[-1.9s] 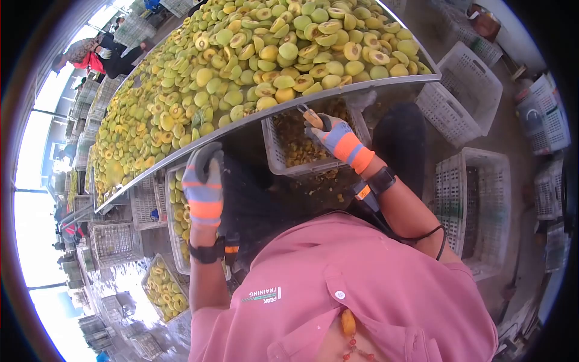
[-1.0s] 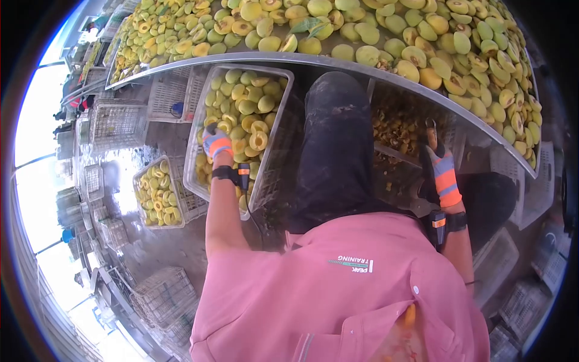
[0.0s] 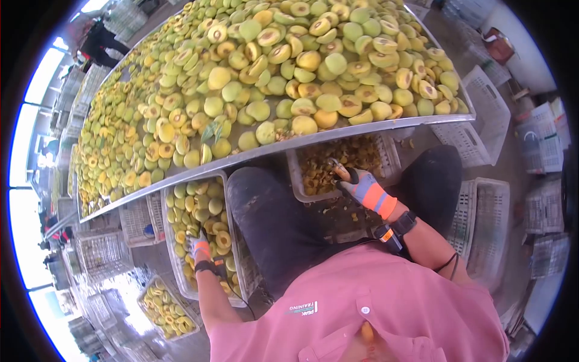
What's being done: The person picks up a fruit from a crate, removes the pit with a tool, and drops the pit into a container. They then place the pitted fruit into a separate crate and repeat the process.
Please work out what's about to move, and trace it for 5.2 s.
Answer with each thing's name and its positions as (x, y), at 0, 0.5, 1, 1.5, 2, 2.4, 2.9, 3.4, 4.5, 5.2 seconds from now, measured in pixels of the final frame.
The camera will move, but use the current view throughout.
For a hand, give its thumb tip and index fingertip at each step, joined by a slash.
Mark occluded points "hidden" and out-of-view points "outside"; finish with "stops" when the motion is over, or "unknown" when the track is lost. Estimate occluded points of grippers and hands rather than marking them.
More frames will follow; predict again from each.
wooden-handled pitting tool: (340, 170) (386, 119) (388, 126) (388, 122) (377, 132) (365, 144) (346, 151) (341, 154) (355, 162) (372, 161)
yellow-green fruit half: hidden hidden hidden hidden (369, 149) (340, 152) (332, 153) (335, 156) hidden (352, 152)
brown fruit pit: hidden hidden hidden hidden (370, 146) (341, 152) (330, 151) hidden hidden (360, 149)
left hand: (200, 228)/(183, 231) (244, 78)/(234, 68) (261, 108)/(260, 89) (254, 108)/(244, 76) (353, 165)/(365, 122) (327, 139)/(334, 125) (314, 134)/(326, 130) (321, 131)/(328, 129) (345, 138)/(345, 134) (358, 144)/(353, 127)
right hand: (341, 183)/(342, 176) (382, 126)/(377, 136) (387, 141)/(381, 130) (383, 135)/(376, 132) (375, 171)/(367, 155) (365, 160)/(353, 153) (348, 168)/(346, 152) (350, 175)/(349, 160) (353, 176)/(342, 166) (378, 181)/(373, 186)

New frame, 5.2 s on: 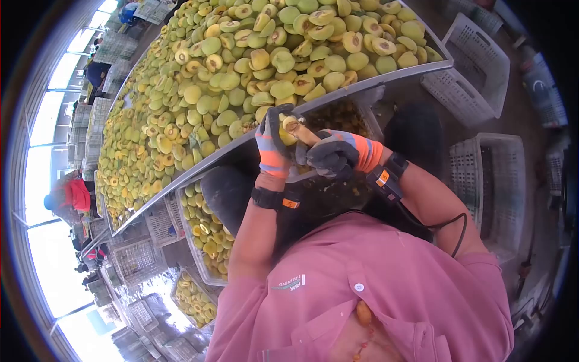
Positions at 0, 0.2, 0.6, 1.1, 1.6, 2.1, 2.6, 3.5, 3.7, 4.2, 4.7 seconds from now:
wooden-handled pitting tool: (304, 134) (313, 127) (306, 120) (305, 130) (305, 133) (313, 125) (306, 135) (270, 160) (287, 144) (312, 144) (314, 149)
yellow-green fruit half: (288, 130) (276, 136) (275, 139) (281, 145) (284, 151) (268, 158) (287, 154) (252, 174) (238, 186) (203, 224) hidden
brown fruit pit: (291, 126) (305, 115) hidden hidden hidden hidden hidden hidden hidden hidden hidden
left hand: (290, 121)/(285, 107) (277, 128)/(274, 118) (281, 132)/(279, 123) (293, 142)/(284, 128) (294, 157)/(286, 133) (279, 160)/(267, 139) (283, 145)/(288, 137) (250, 169)/(252, 160) (237, 187)/(227, 172) (207, 226)/(199, 219) (208, 209)/(205, 203)
right hand: (314, 151)/(312, 157) (317, 143)/(319, 132) (313, 134)/(311, 114) (316, 140)/(308, 119) (316, 142)/(306, 120) (322, 137)/(317, 118) (316, 142)/(306, 125) (275, 173)/(268, 155) (289, 158)/(283, 139) (315, 157)/(313, 146) (314, 161)/(315, 150)

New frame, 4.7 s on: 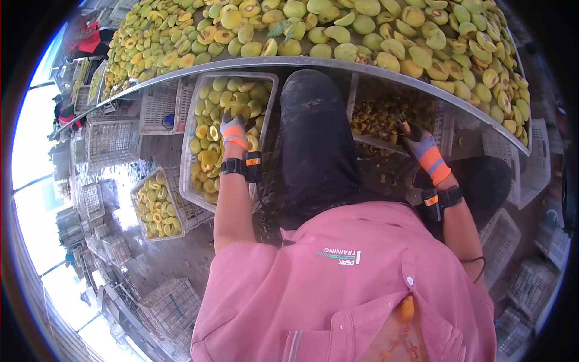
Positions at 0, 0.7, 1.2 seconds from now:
left hand: (242, 114)/(239, 106) (207, 130)/(204, 126) (220, 121)/(199, 122)

